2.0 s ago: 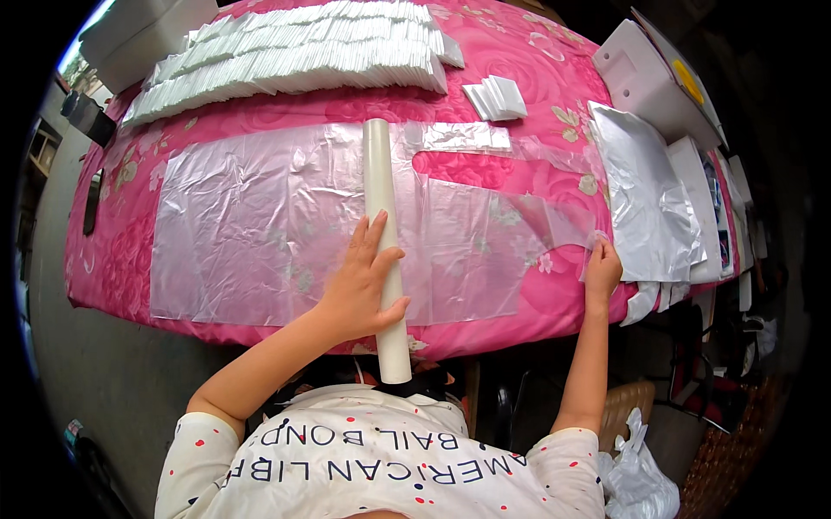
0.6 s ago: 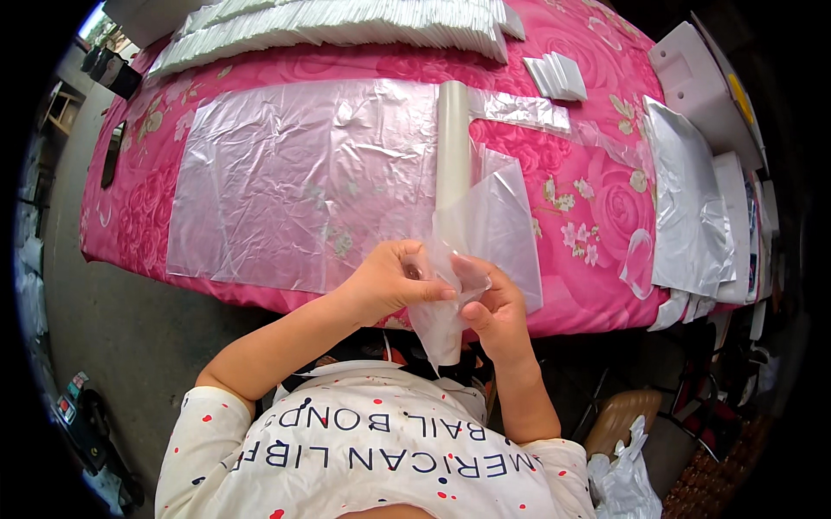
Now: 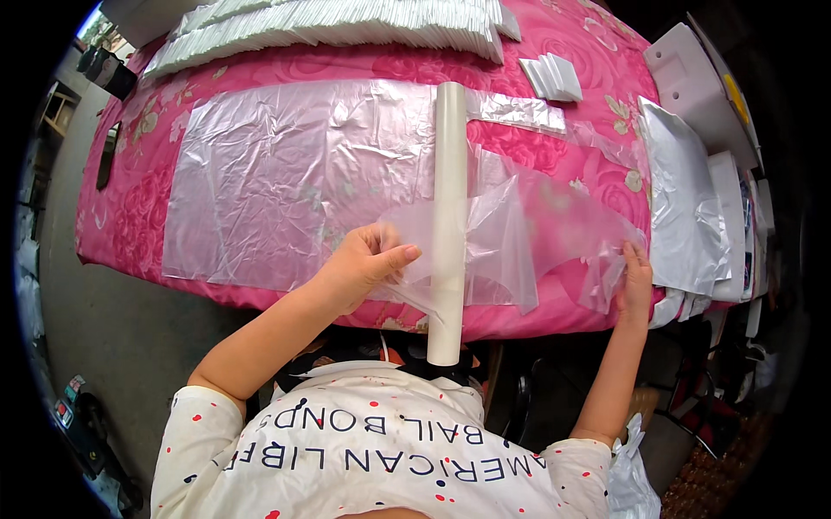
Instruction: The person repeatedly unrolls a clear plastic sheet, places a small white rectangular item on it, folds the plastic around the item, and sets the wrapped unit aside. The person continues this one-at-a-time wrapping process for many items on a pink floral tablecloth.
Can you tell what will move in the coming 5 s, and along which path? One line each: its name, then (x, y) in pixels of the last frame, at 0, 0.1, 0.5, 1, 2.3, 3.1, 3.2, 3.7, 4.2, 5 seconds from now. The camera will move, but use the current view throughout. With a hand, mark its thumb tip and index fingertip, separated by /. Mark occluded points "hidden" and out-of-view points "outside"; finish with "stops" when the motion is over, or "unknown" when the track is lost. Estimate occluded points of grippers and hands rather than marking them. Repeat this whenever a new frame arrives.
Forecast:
white plastic tube: (449, 221) (449, 221) (447, 220) (451, 220) (445, 215) (445, 215) (445, 215) (445, 215) (445, 215) (415, 219)
clear plastic bag: (361, 192) (363, 190) (351, 195) (337, 191) (340, 186) (318, 183) (314, 189) (280, 192) (290, 191) (293, 187)
left hand: (416, 253)/(388, 259) (413, 247)/(391, 253) (330, 225)/(322, 224) (267, 200)/(270, 175) (420, 252)/(423, 201) (435, 258)/(430, 204) (435, 258)/(427, 203) (368, 249)/(369, 205) (301, 217)/(268, 175) (241, 222)/(221, 188)
right hand: (632, 249)/(630, 242) (668, 259)/(672, 254) (433, 346)/(449, 335) (431, 345)/(444, 337) (546, 96)/(537, 89) (265, 176)/(271, 147) (244, 206)/(250, 166) (249, 180)/(262, 112) (491, 88)/(472, 55) (403, 288)/(391, 217)

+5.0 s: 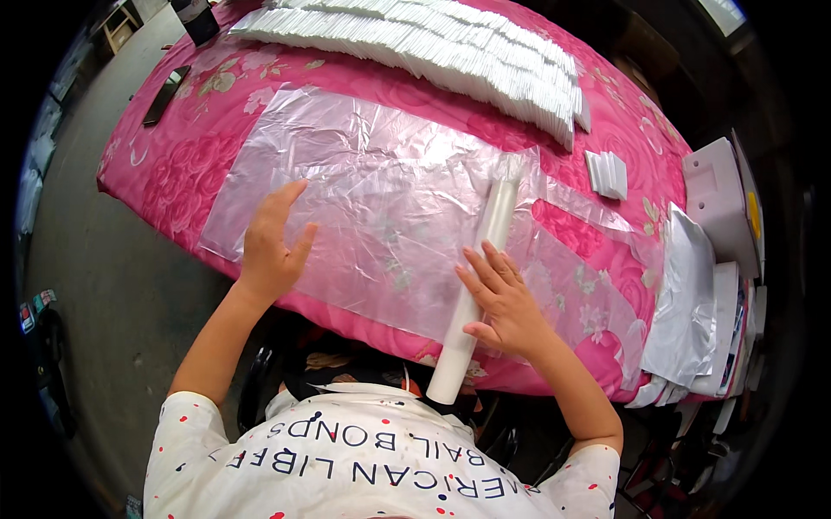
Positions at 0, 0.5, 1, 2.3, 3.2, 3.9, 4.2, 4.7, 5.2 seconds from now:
white plastic tube: (479, 275) (315, 217) (248, 188) (391, 284) (404, 313) (434, 313) (452, 293) (451, 293) (546, 266)
clear plastic bag: (366, 208) (300, 198) (259, 179) (415, 263) (463, 273) (475, 266) (481, 255) (471, 259) (471, 259)
left hand: (312, 225)/(302, 184) (234, 259)/(223, 222) (242, 283)/(199, 243) (330, 360)/(353, 355) (310, 377)/(340, 376) (379, 317)/(400, 285) (414, 371)/(447, 334) (429, 394)/(453, 343) (406, 374)/(450, 338)
right hand: (452, 332)/(453, 266) (317, 267)/(309, 216) (224, 185)/(235, 138) (507, 174)/(502, 171) (550, 217)/(550, 222) (546, 204)/(543, 208) (525, 195)/(524, 200) (469, 316)/(475, 274) (555, 300)/(565, 267)

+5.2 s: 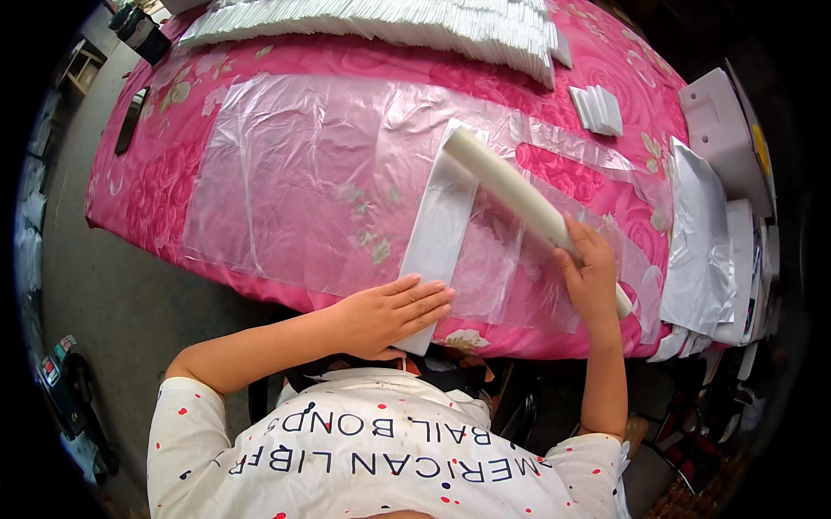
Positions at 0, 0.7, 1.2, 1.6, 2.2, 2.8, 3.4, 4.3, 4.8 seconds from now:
white plastic tube: (543, 217) (477, 142) stops
clear plastic bag: (440, 234) (440, 234) (437, 246) (447, 210) (449, 205) (448, 205) (437, 241) (442, 210) (452, 212)
left hand: (406, 352)/(447, 308) (407, 342)/(438, 322) (408, 314)/(431, 275) (406, 250)/(413, 209) (428, 304)/(438, 239) (413, 261)/(421, 252) (398, 289)/(429, 260) (418, 222)/(401, 170) (464, 260)/(447, 179)
right hand: (557, 253)/(564, 216) (496, 174)/(485, 141) (451, 294)/(439, 268) (460, 246)/(460, 252) (463, 251)/(472, 212) (474, 247)/(454, 217) (452, 280)/(438, 263) (457, 217)/(460, 234) (456, 216)/(462, 234)

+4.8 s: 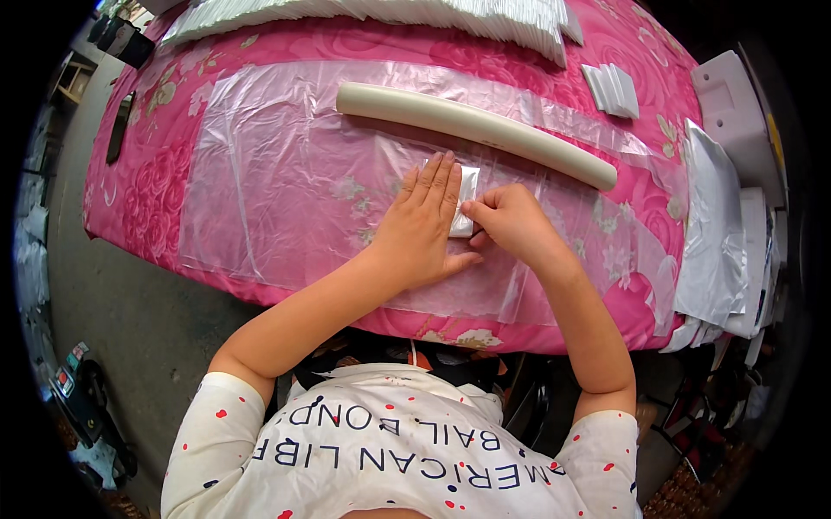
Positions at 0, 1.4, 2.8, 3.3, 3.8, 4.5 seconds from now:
white plastic tube: (482, 127) (482, 127) (451, 191) (497, 233) (520, 246) (508, 241)
clear plastic bag: (460, 201) (357, 326) hidden hidden hidden hidden
clear plastic bag: (360, 180) (360, 180) (360, 180) (441, 188) (455, 197) (379, 186)
left hand: (474, 252)/(453, 167) (357, 340)/(358, 326) (474, 279)/(481, 207) (502, 322)/(515, 266) (530, 321)/(542, 277) (269, 186)/(270, 170)
right hand: (465, 205)/(471, 224) (387, 321)/(381, 303) (501, 311)/(513, 254) (653, 278)/(664, 264) (588, 297)/(600, 292) (492, 354)/(516, 339)

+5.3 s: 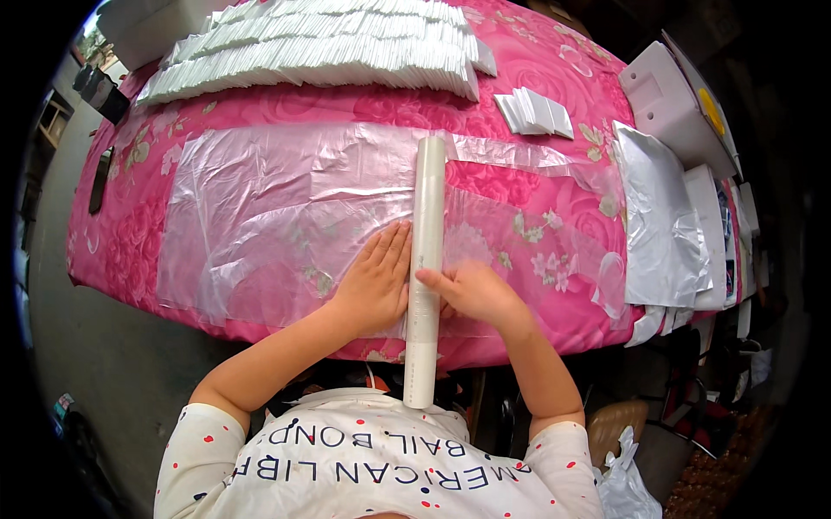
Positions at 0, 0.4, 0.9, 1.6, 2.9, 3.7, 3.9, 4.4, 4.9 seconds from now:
white plastic tube: (426, 270) (429, 266) (429, 266) (429, 266) (192, 248) (251, 190) (301, 203) (329, 311) (326, 314)
clear plastic bag: (312, 231) (316, 226) (310, 226) (296, 222) (209, 234) (273, 162) (319, 174) (354, 283) (350, 291)
left hand: (410, 282)/(409, 234) (410, 283)/(411, 235) (410, 285)/(409, 237) (412, 275)/(413, 228) (181, 323)/(176, 301) (246, 310)/(270, 281) (296, 292)/(294, 266) (300, 373)/(315, 364) (284, 375)/(319, 375)
right hand: (420, 276)/(441, 300) (484, 125)/(468, 126) (592, 89)/(576, 71) (260, 292)/(252, 231) (200, 271)/(185, 237) (218, 200)/(240, 177) (269, 210)/(292, 189) (451, 169)/(445, 171) (414, 212)/(416, 217)

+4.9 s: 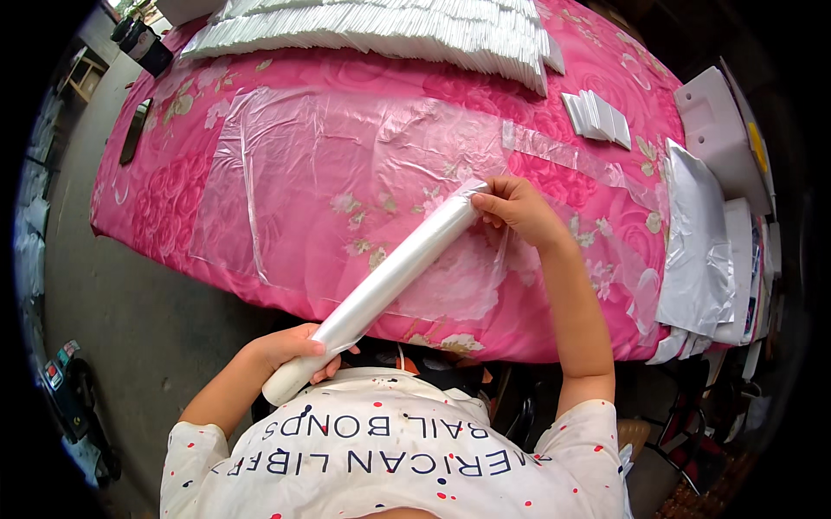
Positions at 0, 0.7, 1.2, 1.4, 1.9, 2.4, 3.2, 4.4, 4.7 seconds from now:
white plastic tube: (375, 292) (343, 363) (448, 248) (448, 248) (463, 245) (483, 260) (478, 150) stops
clear plastic bag: (400, 270) (501, 231) (461, 227) (461, 223) (451, 226) (451, 226) (451, 226) (451, 226) (451, 212)
left hand: (321, 350)/(353, 353) (276, 394)/(293, 376) (412, 322)/(433, 286) (414, 362)/(441, 305) (423, 374)/(444, 320) (412, 348)/(447, 318) (406, 346)/(432, 327) (430, 288)/(442, 243) (422, 268)/(431, 255)
right hand: (474, 198)/(474, 204) (577, 164)/(572, 167) (505, 153)/(505, 158) (507, 148)/(505, 150) (485, 271)/(485, 232) (515, 284)/(511, 247) (469, 301)/(442, 272) (463, 259)/(468, 218) (469, 257)/(457, 219)

